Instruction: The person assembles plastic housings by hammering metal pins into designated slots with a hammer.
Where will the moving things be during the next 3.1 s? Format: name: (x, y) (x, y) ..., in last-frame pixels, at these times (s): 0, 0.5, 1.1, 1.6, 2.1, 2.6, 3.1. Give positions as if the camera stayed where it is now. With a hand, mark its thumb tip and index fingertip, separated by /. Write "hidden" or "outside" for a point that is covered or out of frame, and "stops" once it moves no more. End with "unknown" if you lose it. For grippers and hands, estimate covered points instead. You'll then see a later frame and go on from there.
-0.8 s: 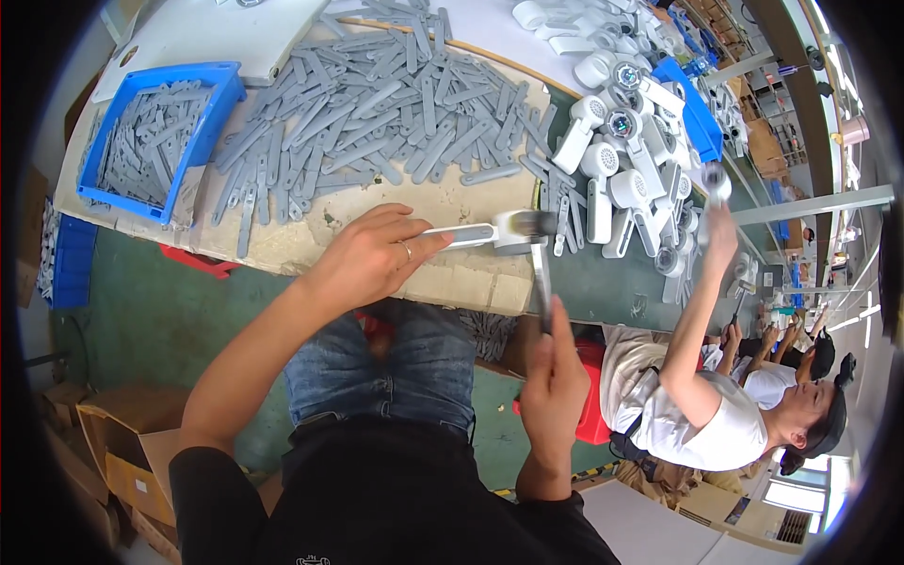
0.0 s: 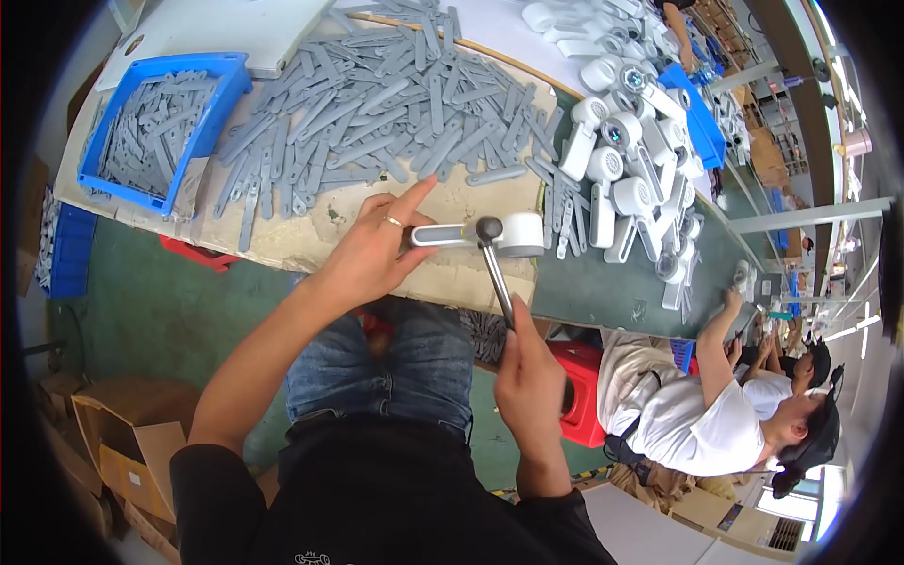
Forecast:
mallet with black handle: (497, 275) (468, 284) (543, 232) (530, 271) (520, 265) (523, 264) (505, 227)
white plastic fan housing: (480, 233) (482, 238) (347, 49) outside hidden hidden hidden
white plastic fan housing: (641, 216) (641, 216) (641, 216) (641, 216) (641, 216) (570, 131) (417, 247)
left hand: (428, 253)/(437, 181) (427, 255)/(426, 168) (290, 82)/(291, 57) outside (571, 112)/(593, 93) (570, 116)/(570, 105) (422, 186)/(408, 182)
right hand: (516, 347)/(526, 306) (496, 344)/(501, 303) (545, 273)/(541, 248) (530, 297)/(527, 275) (502, 292)/(519, 266) (498, 289)/(529, 258) (483, 276)/(497, 249)

